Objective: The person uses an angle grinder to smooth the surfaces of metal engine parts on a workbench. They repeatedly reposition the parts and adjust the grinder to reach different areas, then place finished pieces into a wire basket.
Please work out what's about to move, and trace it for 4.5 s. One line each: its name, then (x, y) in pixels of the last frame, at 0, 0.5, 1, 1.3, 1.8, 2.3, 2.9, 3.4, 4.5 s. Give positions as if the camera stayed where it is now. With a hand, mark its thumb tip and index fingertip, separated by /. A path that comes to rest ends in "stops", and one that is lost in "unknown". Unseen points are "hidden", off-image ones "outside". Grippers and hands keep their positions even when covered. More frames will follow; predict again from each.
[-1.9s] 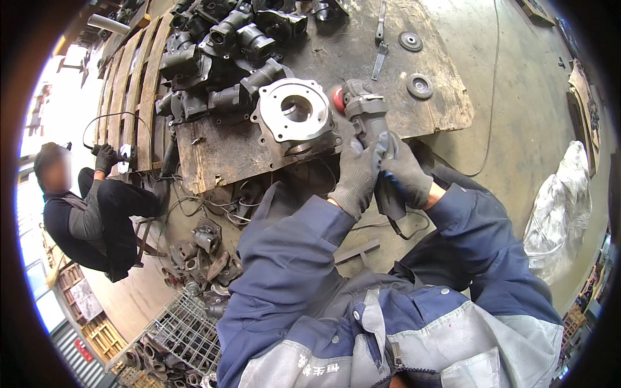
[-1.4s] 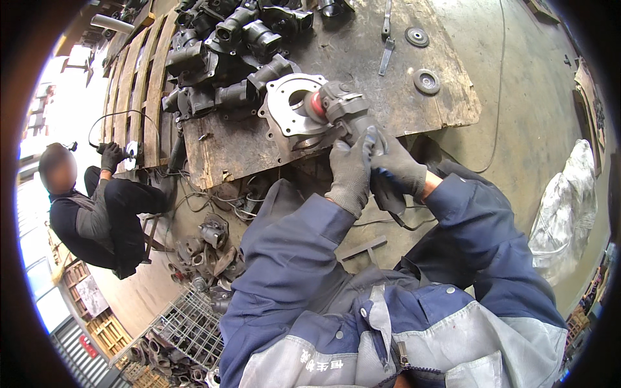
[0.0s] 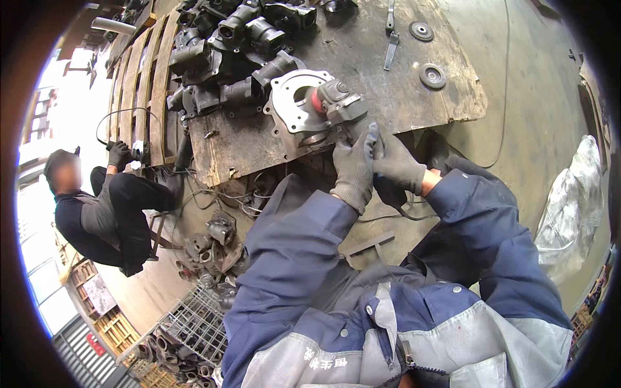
left hand: (371, 125)/(365, 127) (371, 118)/(368, 119) (371, 130)/(362, 140) (369, 131)/(360, 139) (365, 131)/(358, 139) (376, 131)/(367, 136) (375, 137)/(362, 144) (375, 137)/(361, 147) (380, 128)/(366, 138)
right hand: (358, 157)/(360, 128) (362, 149)/(365, 127) (368, 160)/(359, 140) (368, 160)/(358, 145) (362, 159)/(353, 141) (373, 153)/(368, 139) (364, 168)/(362, 149) (362, 167)/(362, 149) (370, 158)/(367, 142)

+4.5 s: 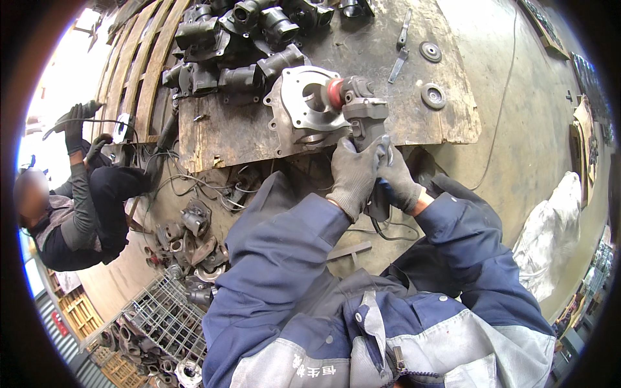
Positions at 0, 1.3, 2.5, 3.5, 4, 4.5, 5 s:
angle grinder with red disc holder: (367, 130) (355, 107) (356, 126) (347, 102) (355, 113) stops
left hand: (383, 138)/(365, 145) (346, 105)/(357, 121) (365, 124)/(363, 128) (343, 103)/(360, 110) (359, 112)/(368, 124) (357, 112)/(366, 121) (356, 109)/(367, 126)
right hand: (366, 166)/(365, 149) (351, 132)/(344, 113) (360, 163)/(358, 126) (347, 129)/(344, 115) (359, 150)/(352, 116) (355, 147)/(353, 121) (356, 147)/(353, 115)

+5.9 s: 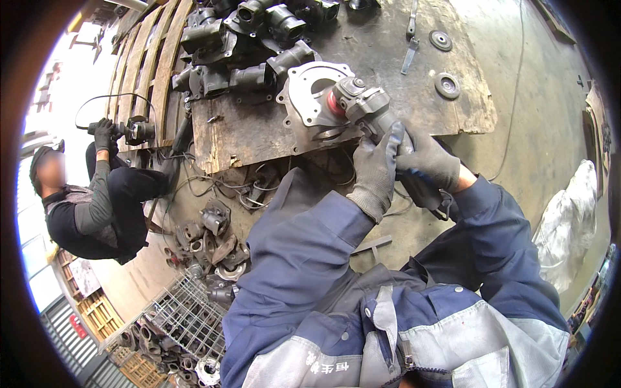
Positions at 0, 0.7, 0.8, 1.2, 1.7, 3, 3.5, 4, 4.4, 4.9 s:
angle grinder with red disc holder: (383, 124) (382, 125) (382, 121) (374, 98) (362, 95) (356, 85) (352, 80) (371, 81) (368, 84) (394, 122)
left hand: (397, 126)/(394, 131) (392, 125)/(384, 128) (392, 123)/(385, 127) (369, 96)/(385, 106) (358, 97)/(375, 105) (352, 82)/(368, 88) (346, 78)/(368, 84) (367, 78)/(383, 86) (364, 82)/(378, 90) (402, 127)/(399, 132)
right hand: (391, 162)/(385, 135) (384, 159)/(382, 133) (387, 154)/(380, 130) (377, 125)/(372, 114) (366, 123)/(358, 106) (360, 109)/(352, 100) (353, 105)/(346, 94) (373, 108)/(369, 103) (373, 114)/(369, 110) (398, 144)/(391, 128)

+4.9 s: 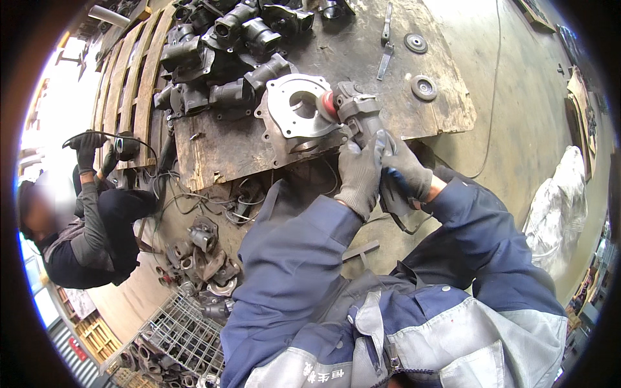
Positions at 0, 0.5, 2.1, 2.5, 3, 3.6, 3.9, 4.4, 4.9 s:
angle grinder with red disc holder: (370, 129) (368, 138) (356, 132) (348, 112) (339, 108) (343, 127) (335, 123) (342, 136) (355, 134)
left hand: (378, 134)/(376, 139) (382, 141)/(379, 148) (364, 132)/(363, 142) (349, 111)/(359, 120) (336, 108)/(354, 119) (352, 124)/(361, 135) (341, 120)/(353, 129) (350, 133)/(352, 135) (367, 138)/(362, 142)
right hand: (375, 150)/(368, 135) (370, 165)/(366, 146) (359, 164)/(353, 140) (351, 140)/(347, 123) (342, 137)/(335, 118) (355, 165)/(348, 127) (347, 159)/(338, 123) (350, 171)/(342, 131) (361, 165)/(352, 142)

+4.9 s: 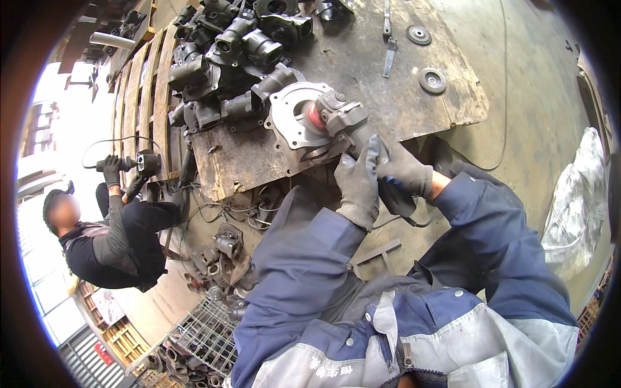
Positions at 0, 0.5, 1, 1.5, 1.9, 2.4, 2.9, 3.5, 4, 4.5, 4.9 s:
angle grinder with red disc holder: (361, 138) (345, 112) (408, 83) (461, 78) (483, 81) (492, 84) (487, 84) (471, 86) (434, 112) (388, 153) (372, 162)
metal housing with shiny round flange: (299, 119) (299, 119) (299, 119) (319, 114) (320, 115) (312, 112) (312, 125) (312, 129) (307, 127) stops
left hand: (373, 141)/(369, 145) (347, 113)/(359, 119) (321, 139)/(323, 143) (305, 133)/(313, 144) (304, 150)/(308, 148) (303, 118)/(309, 112) (287, 120)/(283, 134) (292, 129)/(288, 143) (372, 168)/(372, 160) (391, 157)/(396, 161) (380, 164)/(384, 173)
right hand: (368, 169)/(359, 146) (351, 144)/(344, 130) (405, 100)/(392, 102) (458, 88)/(432, 82) (487, 86)/(458, 81) (497, 92)/(469, 76) (491, 91)/(463, 79) (474, 94)/(448, 84) (432, 129)/(420, 115) (389, 179)/(380, 160) (375, 191)/(366, 173)

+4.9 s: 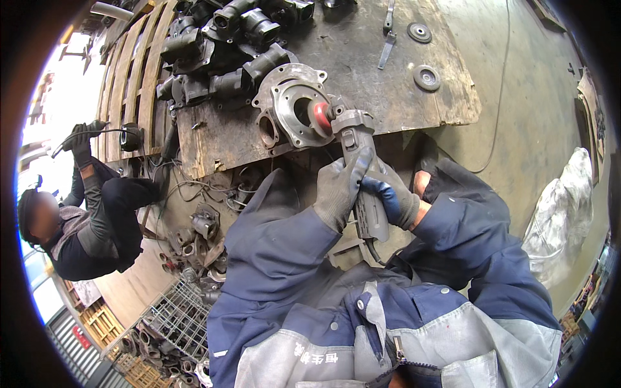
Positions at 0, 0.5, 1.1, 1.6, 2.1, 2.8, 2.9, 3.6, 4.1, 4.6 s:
angle grinder with red disc holder: (358, 148) (356, 142) (357, 143) (345, 122) (344, 117) (359, 128) (358, 135) (344, 104) (357, 116) (353, 118)
left hand: (367, 150)/(370, 161) (360, 146)/(363, 153) (361, 141)/(367, 155) (335, 116)/(358, 124) (338, 117)/(361, 124) (365, 132)/(373, 142) (363, 137)/(371, 144) (333, 100)/(354, 103) (348, 114)/(367, 116) (347, 118)/(369, 120)
right hand: (359, 177)/(351, 159) (357, 164)/(349, 148) (359, 164)/(350, 148) (342, 147)/(336, 136) (348, 147)/(341, 138) (365, 154)/(357, 152) (362, 161)/(354, 150) (345, 130)/(336, 127) (358, 136)/(352, 134) (357, 146)/(350, 140)

